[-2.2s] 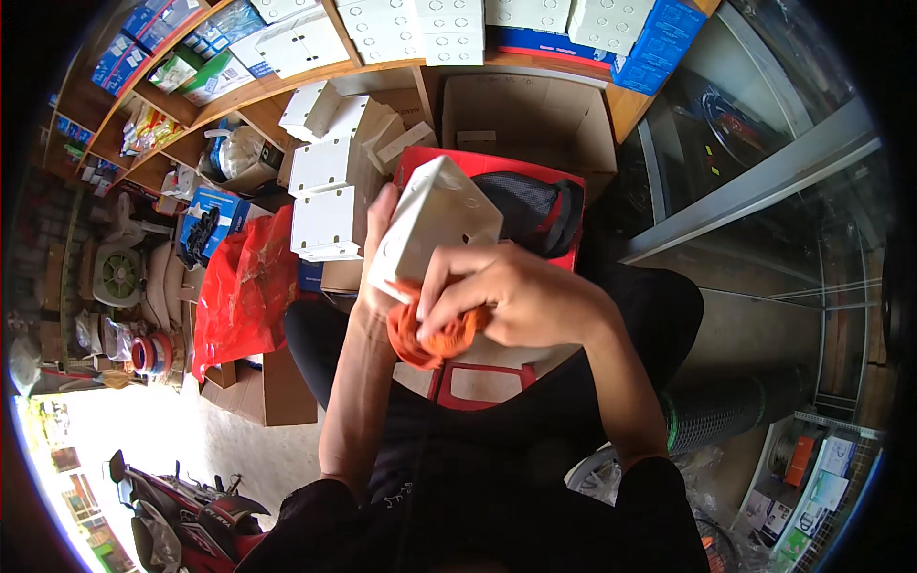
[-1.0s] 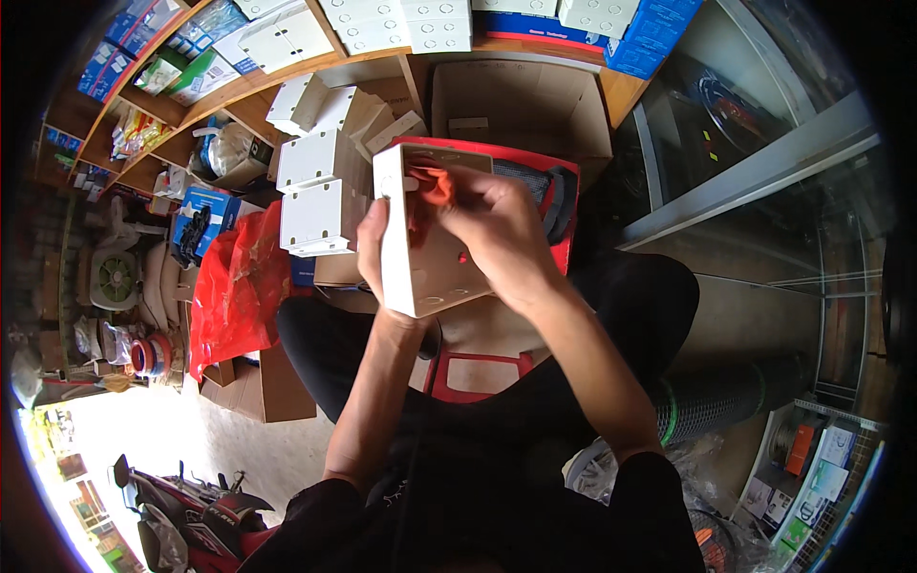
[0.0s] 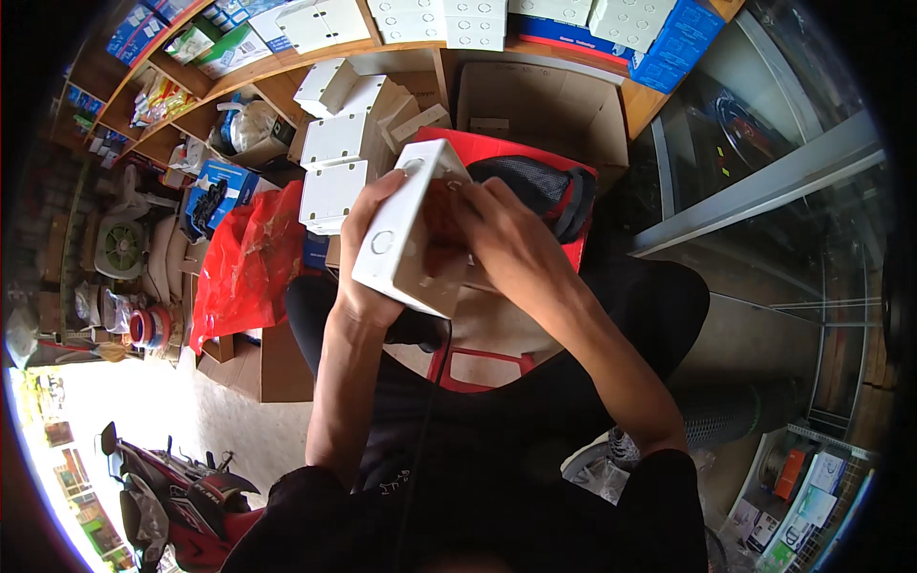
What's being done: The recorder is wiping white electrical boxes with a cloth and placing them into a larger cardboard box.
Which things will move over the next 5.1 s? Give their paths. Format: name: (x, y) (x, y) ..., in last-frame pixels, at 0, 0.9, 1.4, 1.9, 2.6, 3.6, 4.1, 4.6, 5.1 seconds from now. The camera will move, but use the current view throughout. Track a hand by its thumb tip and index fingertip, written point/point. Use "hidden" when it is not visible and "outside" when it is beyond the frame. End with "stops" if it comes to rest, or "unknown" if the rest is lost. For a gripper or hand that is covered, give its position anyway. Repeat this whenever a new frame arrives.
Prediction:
white electrical box: (413, 229) (421, 216) (360, 159) (344, 138) (332, 142) stops
white electrical box: hidden hidden hidden hidden hidden hidden (521, 111) (442, 145) (436, 166)
orange cloth: (441, 222) (444, 305) (446, 352) (602, 233) (523, 128) (534, 135) (542, 140) (528, 154) (397, 177)
left hand: (385, 178)/(430, 183) (424, 212)/(418, 185) (372, 157)/(333, 106) (359, 127)/(325, 109) (499, 216)/(491, 185) (481, 212)/(482, 192) (464, 201)/(469, 186) (387, 137)/(435, 128) (365, 145)/(416, 135)
right hand: (470, 239)/(458, 216) (452, 284)/(422, 257) (465, 345)/(439, 329) (595, 195)/(589, 196) (519, 130)/(517, 118) (509, 162)/(507, 144) (530, 128)/(539, 132) (525, 104)/(523, 111) (466, 142)/(482, 103)

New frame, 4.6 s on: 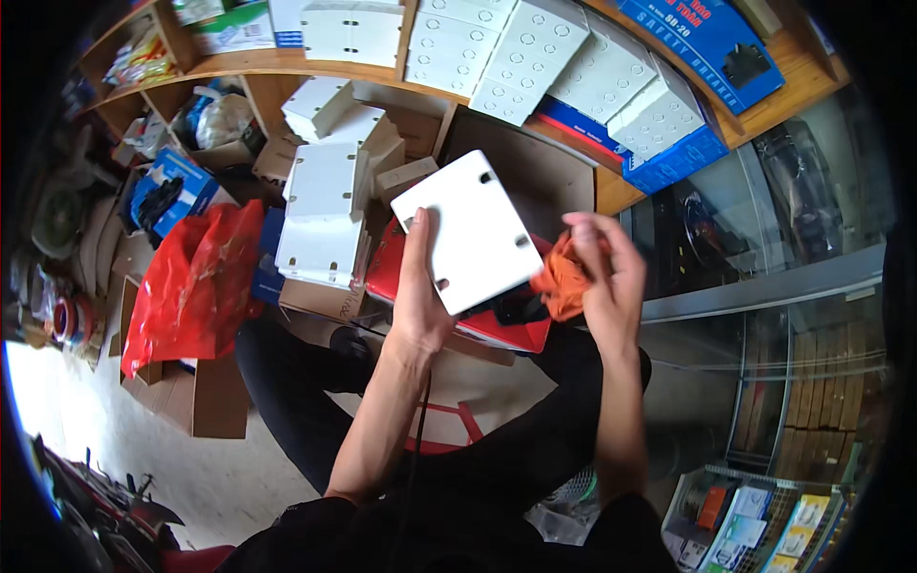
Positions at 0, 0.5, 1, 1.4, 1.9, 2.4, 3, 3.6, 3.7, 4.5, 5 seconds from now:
white electrical box: (467, 232) (477, 266) (547, 265) (556, 278) (580, 272) (569, 288) (566, 280) (562, 303) (589, 282) (567, 289) (555, 306)
orange cloth: (567, 276) (431, 267) (531, 252) (542, 280) (552, 310) (552, 336) (580, 285) (563, 199) (577, 256) (539, 302) (554, 263)
left hand: (418, 212)/(457, 206) (408, 226)/(458, 225) (575, 253)/(563, 184) (596, 239)/(586, 177) (550, 204)/(541, 155) (591, 269)/(581, 193) (587, 255)/(590, 184) (585, 220)/(558, 169) (603, 284)/(559, 199) (567, 332)/(519, 227) (566, 206)/(546, 201)
right hand: (580, 231)/(568, 231) (524, 259)/(528, 208) (585, 256)/(544, 223) (583, 263)/(567, 200) (597, 265)/(580, 210) (589, 265)/(555, 239) (574, 268)/(546, 233) (604, 305)/(584, 233) (623, 296)/(598, 230) (604, 319)/(591, 270) (549, 347)/(547, 284)

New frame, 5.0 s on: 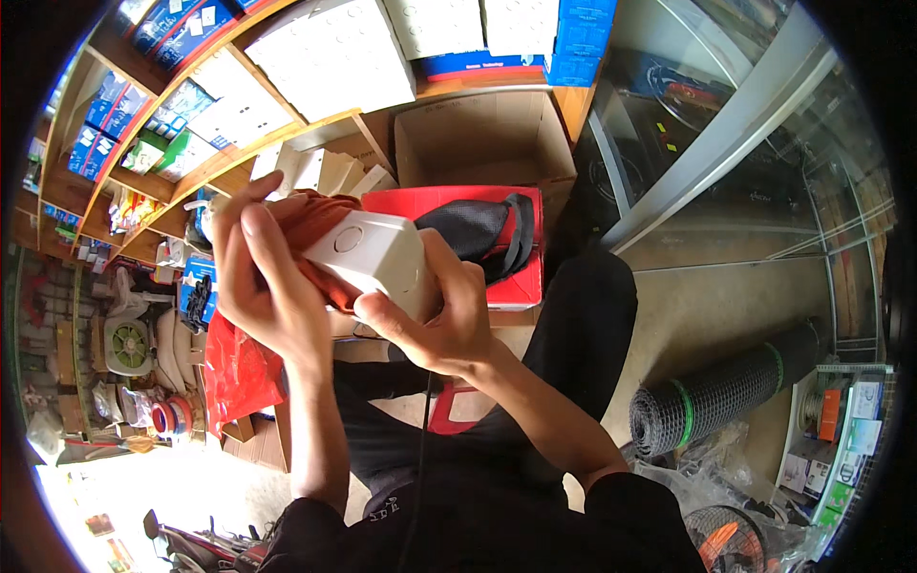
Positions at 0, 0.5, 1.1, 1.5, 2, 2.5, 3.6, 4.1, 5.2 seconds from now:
white electrical box: (375, 265) (369, 274) (459, 229) (470, 216) (432, 272) (489, 241) (436, 280) (371, 267) (429, 239)
orange cloth: (315, 236) (355, 335) (352, 226) (346, 257) (375, 265) (417, 276) (350, 319) (326, 280) (384, 309)
left hand: (251, 207)/(291, 195) (272, 267)/(308, 238) (348, 254)/(348, 207) (372, 266)/(364, 203) (378, 190)/(385, 210) (436, 157)/(423, 85) (254, 195)/(277, 126) (290, 191)/(310, 134) (369, 304)/(358, 245)
right hand: (355, 308)/(380, 246) (386, 260)/(381, 231) (484, 196)/(454, 197) (520, 173)/(474, 165) (433, 241)/(456, 150) (538, 167)/(488, 141) (441, 229)/(462, 211) (392, 273)/(416, 230) (471, 193)/(471, 186)

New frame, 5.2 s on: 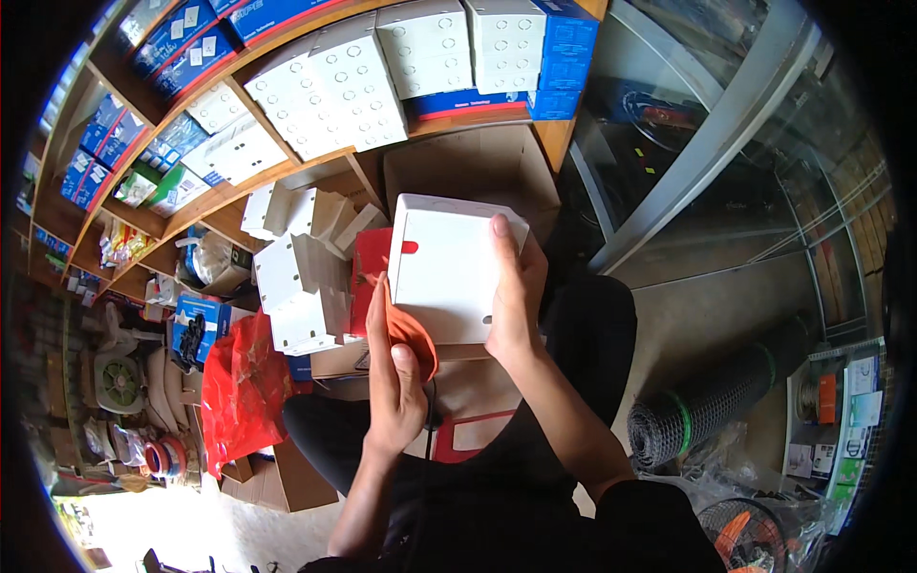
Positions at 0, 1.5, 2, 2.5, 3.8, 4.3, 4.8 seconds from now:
white electrical box: (451, 269) (470, 249) (424, 286) (429, 250) (409, 255) (397, 235) (400, 275)
orange cloth: (410, 338) hidden (340, 256) (360, 287) (366, 263) (344, 253) (390, 214)
left hand: (397, 333)/(380, 276) (398, 284)/(395, 180) (301, 221)/(318, 181) (422, 246)/(384, 195) (359, 219)/(367, 194) (231, 198)/(206, 146) (407, 286)/(391, 218)
right hand: (493, 226)/(488, 218) (514, 233)/(468, 212) (470, 249)/(457, 245) (477, 215)/(443, 236) (454, 202)/(442, 256) (429, 214)/(406, 251) (413, 239)/(405, 269)

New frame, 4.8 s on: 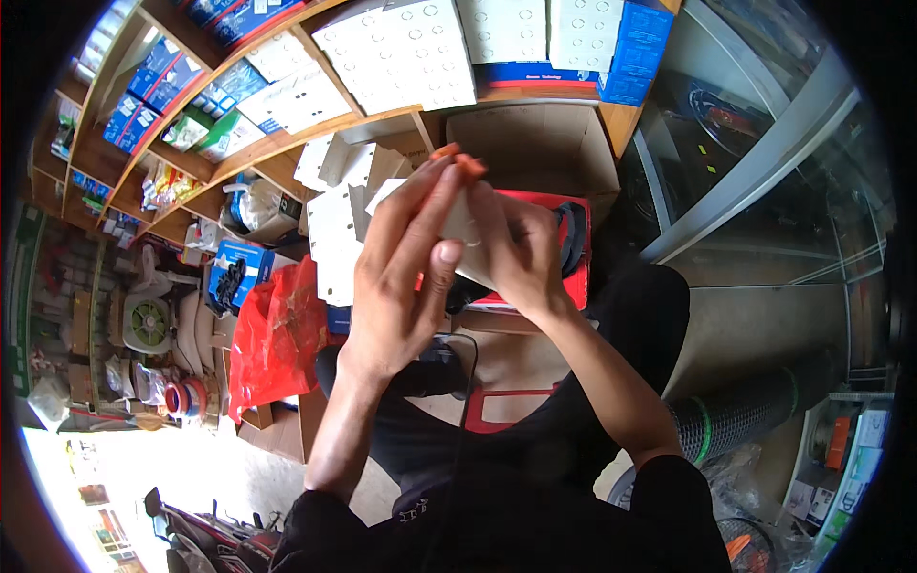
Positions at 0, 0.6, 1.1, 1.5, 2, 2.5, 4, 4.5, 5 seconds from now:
white electrical box: (456, 229) (474, 211) (455, 212) (427, 221) (471, 202) (503, 218) (430, 290) (436, 251) (440, 325)
orange cloth: (456, 163) (444, 158) (466, 178) (402, 157) (448, 198) (437, 245) (400, 225) (378, 216) (434, 226)
left hand: (467, 236)/(456, 168) (430, 169)/(443, 167) (416, 193)/(441, 162) (396, 140)/(422, 127) (418, 146)/(446, 144) (434, 169)/(470, 182) (379, 162)/(435, 158) (354, 196)/(402, 187) (415, 184)/(470, 180)
right hand: (473, 193)/(459, 225) (497, 171)/(481, 202) (478, 186)/(471, 211) (426, 259)/(469, 253) (470, 193)/(518, 225) (552, 203)/(550, 192) (462, 333)/(498, 327) (436, 260)/(460, 264) (459, 346)/(502, 353)

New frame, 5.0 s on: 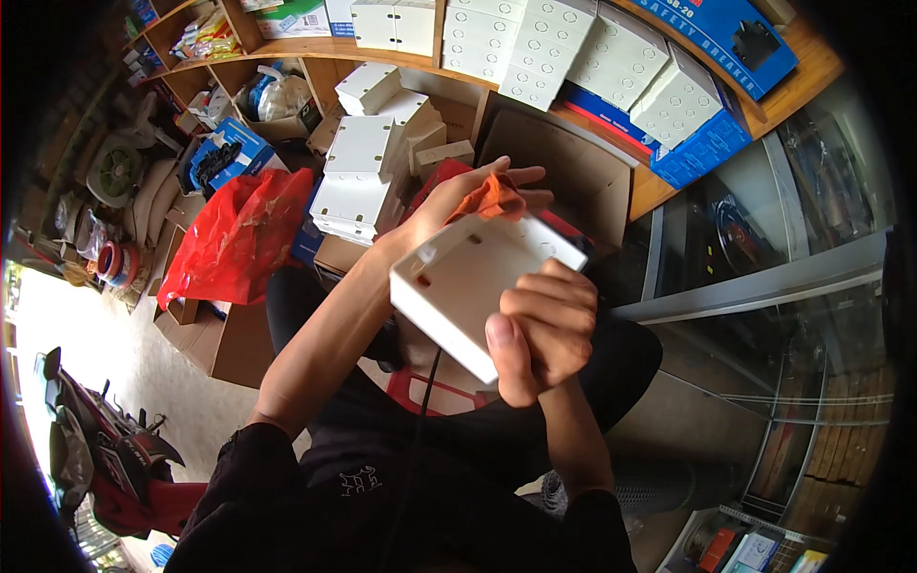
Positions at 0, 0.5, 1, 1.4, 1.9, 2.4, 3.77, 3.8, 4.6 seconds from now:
white electrical box: (480, 291) (484, 301) (507, 314) (499, 295) (484, 309) (479, 252) (459, 260) (469, 258) (426, 236)
orange cloth: (487, 198) (463, 196) (469, 293) (446, 292) (443, 282) (436, 240) (458, 182) (477, 181) (473, 235)
left hand: (497, 152)/(536, 175) (447, 147)/(479, 190) (507, 212)/(519, 193) (476, 188)/(474, 218) (461, 216)/(483, 213) (383, 159)/(403, 166) (388, 217)/(464, 235) (397, 220)/(467, 250) (366, 221)/(402, 207)
right hand: (497, 318)/(523, 341) (442, 299)/(476, 270) (489, 269)/(464, 238) (480, 276)/(464, 247) (468, 299)/(453, 252) (462, 262)/(510, 187) (443, 228)/(445, 169) (461, 201)/(462, 152) (486, 241)/(486, 204)

